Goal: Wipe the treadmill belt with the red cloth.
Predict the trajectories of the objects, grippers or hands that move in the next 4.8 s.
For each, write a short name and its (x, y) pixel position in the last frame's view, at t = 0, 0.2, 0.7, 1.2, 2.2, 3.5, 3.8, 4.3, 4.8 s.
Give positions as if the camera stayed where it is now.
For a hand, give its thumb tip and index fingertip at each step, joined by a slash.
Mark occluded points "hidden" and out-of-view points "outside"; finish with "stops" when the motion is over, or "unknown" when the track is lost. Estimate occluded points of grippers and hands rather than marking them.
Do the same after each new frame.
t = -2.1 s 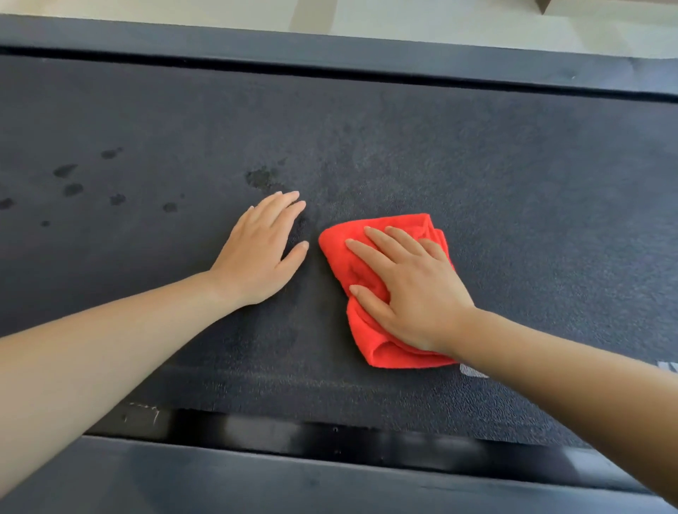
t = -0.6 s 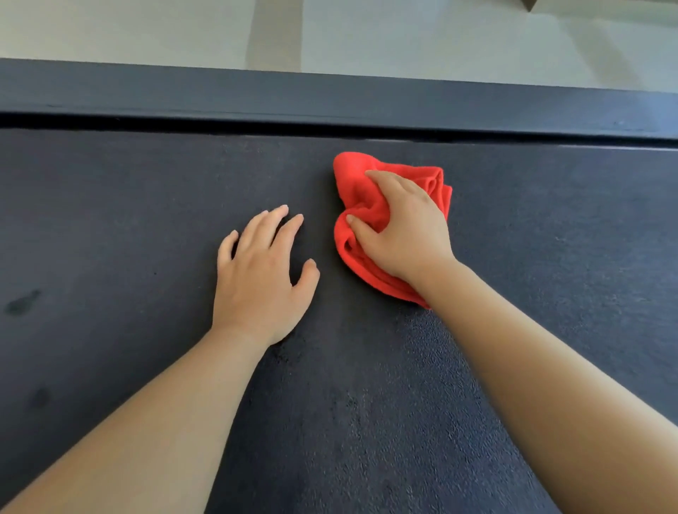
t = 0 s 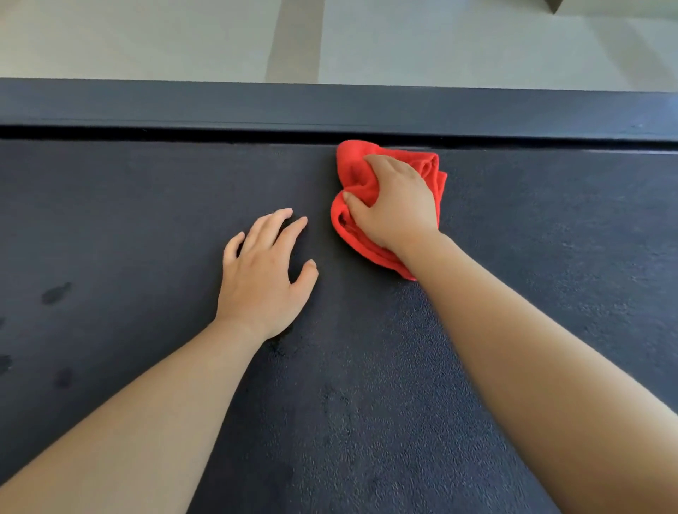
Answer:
red cloth: (388, 207) (388, 231) (374, 430) outside (291, 454) (291, 257) (299, 203) (281, 320) (206, 506)
left hand: (308, 261)/(302, 220) (306, 260)/(302, 220) (272, 339)/(284, 293) outside/(194, 454) (167, 443)/(179, 378) (208, 298)/(212, 251) (205, 300)/(214, 252) (187, 296)/(199, 263) (68, 495)/(90, 428)
right hand: (346, 192)/(364, 163) (346, 221)/(362, 185) (319, 420)/(345, 352) outside/(268, 440) (228, 438)/(259, 376) (245, 238)/(270, 206) (256, 186)/(277, 156) (230, 308)/(253, 263) outside/(166, 422)

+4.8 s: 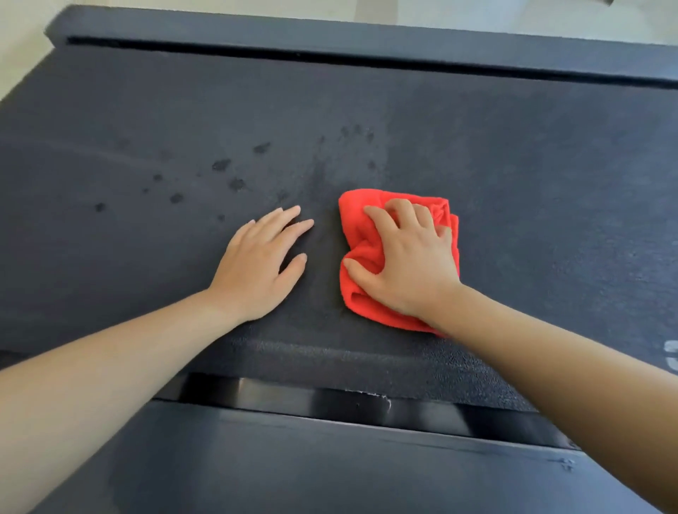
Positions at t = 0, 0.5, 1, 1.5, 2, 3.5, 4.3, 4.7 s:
red cloth: (399, 260) (390, 299) (385, 303) (377, 290) (373, 182) (344, 177) (249, 229) (243, 241)
left hand: (301, 253)/(309, 219) (302, 253)/(308, 218) (295, 261)/(303, 225) (293, 258)/(296, 219) (311, 145)/(311, 117) (284, 168)/(294, 141) (178, 227)/(197, 196) (184, 217)/(198, 183)
right hand: (348, 258)/(367, 212) (343, 306)/(353, 257) (338, 307)/(352, 260) (329, 290)/(344, 245) (335, 168)/(354, 145) (305, 163)/(328, 140) (207, 219)/(233, 193) (204, 224)/(228, 196)

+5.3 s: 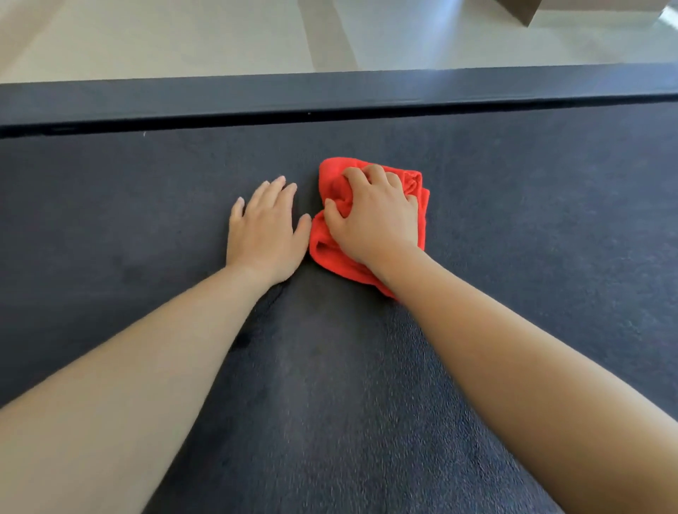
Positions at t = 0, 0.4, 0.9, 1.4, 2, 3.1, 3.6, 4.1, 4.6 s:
red cloth: (370, 223) (364, 169) (373, 235) (311, 322) (308, 379) (311, 164) (305, 245) (261, 375) (234, 260)
left hand: (305, 211)/(290, 180) (303, 212)/(293, 180) (303, 232)/(296, 195) (183, 417)/(198, 352) (181, 421)/(194, 353) (234, 190)/(218, 162) (225, 213)/(224, 181) (113, 377)/(116, 318) (131, 256)/(128, 216)
right hand: (330, 200)/(347, 180) (329, 149)/(343, 135) (332, 224)/(343, 192) (259, 316)/(268, 275) (247, 374)/(261, 327) (274, 142)/(287, 132) (260, 234)/(273, 205) (176, 393)/(206, 323) (171, 256)/(193, 220)

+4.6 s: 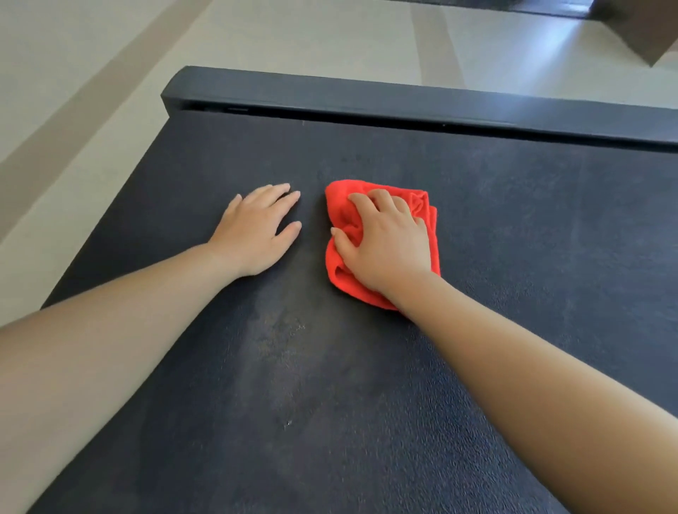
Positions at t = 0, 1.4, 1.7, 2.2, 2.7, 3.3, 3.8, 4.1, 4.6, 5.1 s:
red cloth: (382, 243) (338, 324) (340, 369) (324, 470) (250, 430) (287, 256) (307, 192) (304, 212) (309, 161) (266, 332)
left hand: (297, 222)/(295, 189) (213, 454)/(223, 380) (211, 451)/(223, 379) (198, 405)/(217, 345) (172, 363)/(184, 305) (218, 243)/(216, 208) (231, 208)/(230, 178) (232, 209)/(230, 181) (232, 208)/(231, 182) (163, 330)/(181, 284)
right hand: (336, 228)/(353, 202) (281, 334)/(288, 280) (284, 376)/(297, 315) (258, 445)/(287, 385) (197, 407)/(235, 349) (241, 239)/(261, 210) (268, 175)/(285, 160) (263, 194)/(278, 174) (273, 147)/(286, 131) (212, 325)/(226, 284)

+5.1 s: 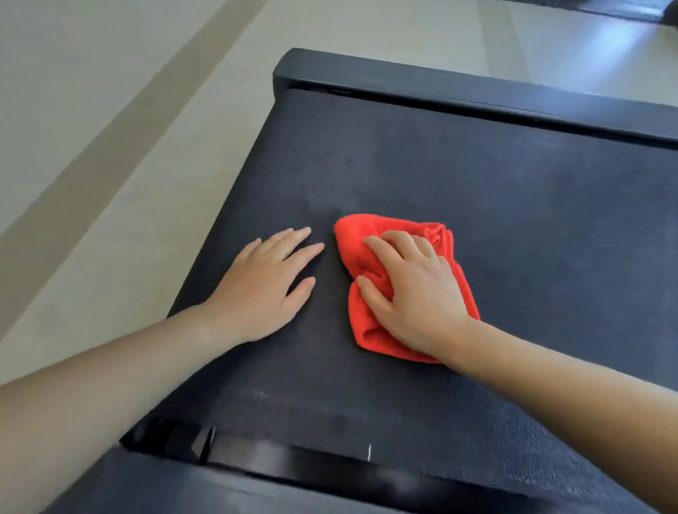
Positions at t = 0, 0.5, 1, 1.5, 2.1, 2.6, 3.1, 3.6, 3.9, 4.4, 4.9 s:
red cloth: (405, 286) (348, 269) (338, 287) (360, 280) (375, 212) (379, 181) (357, 191) (346, 148) (356, 121) (334, 160) (308, 153)
left hand: (311, 277)/(320, 241) (235, 361)/(254, 315) (235, 359)/(252, 315) (234, 314)/(246, 279) (311, 185)/(316, 167) (313, 183)/(318, 167) (297, 178)/(306, 155) (298, 137)/(295, 112) (298, 135)/(295, 111) (290, 134)/(294, 115) (236, 184)/(245, 154)
right hand: (361, 275)/(366, 243) (300, 260)/(304, 228) (290, 274)/(302, 241) (317, 262)/(328, 229) (343, 193)/(357, 175) (348, 166)/(360, 152) (328, 174)/(342, 156) (325, 122)/(337, 110) (333, 96)/(344, 84) (313, 143)/(328, 128) (284, 125)/(299, 115)

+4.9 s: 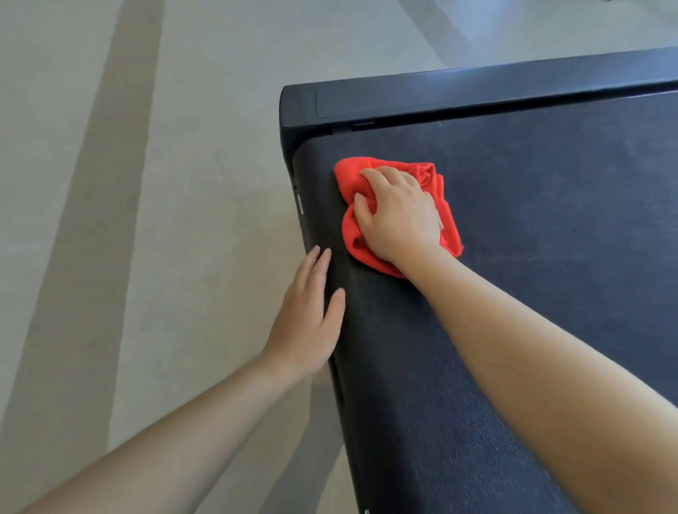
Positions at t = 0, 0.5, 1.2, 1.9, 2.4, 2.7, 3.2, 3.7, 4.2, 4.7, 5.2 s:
red cloth: (396, 216) (452, 338) (486, 376) (604, 504) outside outside outside hidden hidden hidden hidden
left hand: (341, 285)/(329, 243) (346, 325)/(329, 278) (375, 392)/(371, 331) (473, 404)/(479, 353) (545, 410)/(542, 356) (556, 419)/(561, 370) (544, 420)/(553, 374) outside unknown
right hand: (361, 194)/(363, 174) (407, 322)/(413, 284) (439, 353)/(453, 316) (544, 467)/(568, 411) (621, 449)/(668, 408) (604, 481)/(652, 424) (617, 468)/(644, 434) unknown

